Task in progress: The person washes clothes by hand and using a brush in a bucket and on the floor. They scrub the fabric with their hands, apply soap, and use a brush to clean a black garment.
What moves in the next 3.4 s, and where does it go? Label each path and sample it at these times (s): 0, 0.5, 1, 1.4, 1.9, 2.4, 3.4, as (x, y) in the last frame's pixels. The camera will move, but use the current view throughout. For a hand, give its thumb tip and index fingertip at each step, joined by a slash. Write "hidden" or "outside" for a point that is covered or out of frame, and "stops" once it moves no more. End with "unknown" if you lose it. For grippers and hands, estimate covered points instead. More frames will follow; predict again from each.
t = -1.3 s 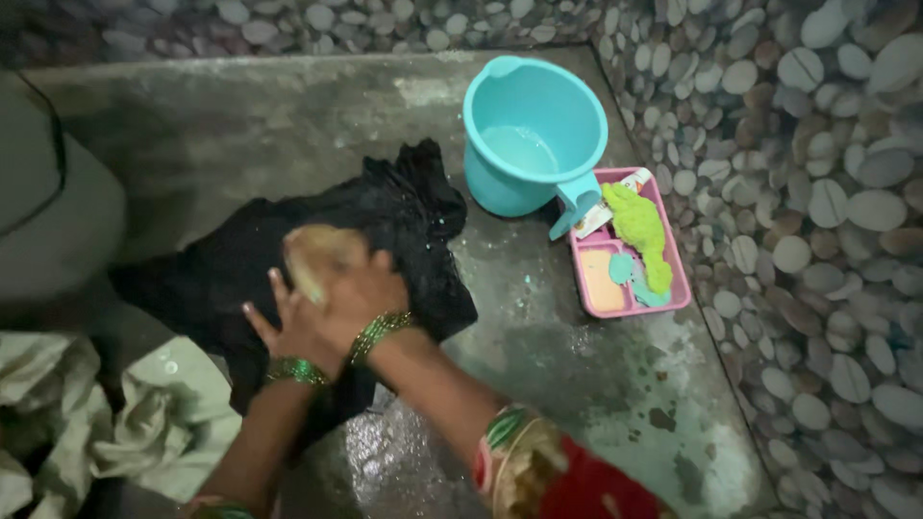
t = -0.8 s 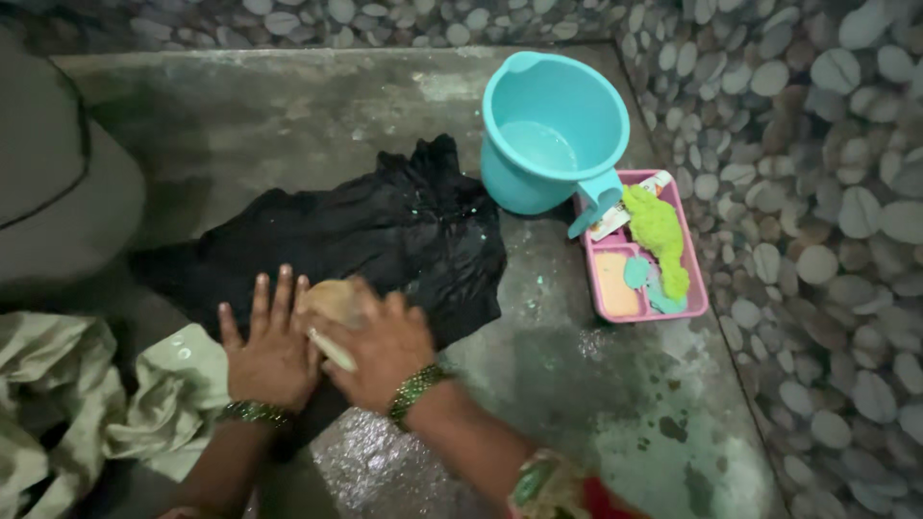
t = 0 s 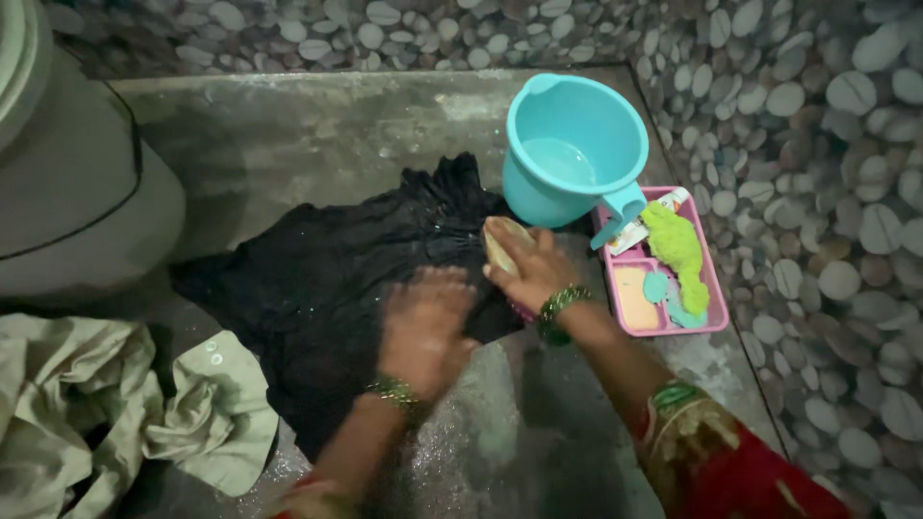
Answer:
black garment: (358, 285) (344, 305) (396, 336) (369, 275) (365, 290) (363, 282) (419, 323)
tan scrub brush: (509, 248) (435, 270) (467, 343) (389, 310) (466, 284) (520, 261) (420, 207)
left hand: (450, 340)/(448, 284) (411, 424)/(395, 416) (373, 273)/(373, 211) (379, 338)/(359, 283) (320, 319)/(290, 271) (325, 321)/(306, 267) (364, 374)/(348, 317)
right hand: (491, 272)/(495, 220) (432, 313)/(411, 263) (456, 367)/(455, 293) (404, 339)/(396, 284) (443, 334)/(447, 278) (492, 295)/(502, 243) (407, 246)/(421, 207)

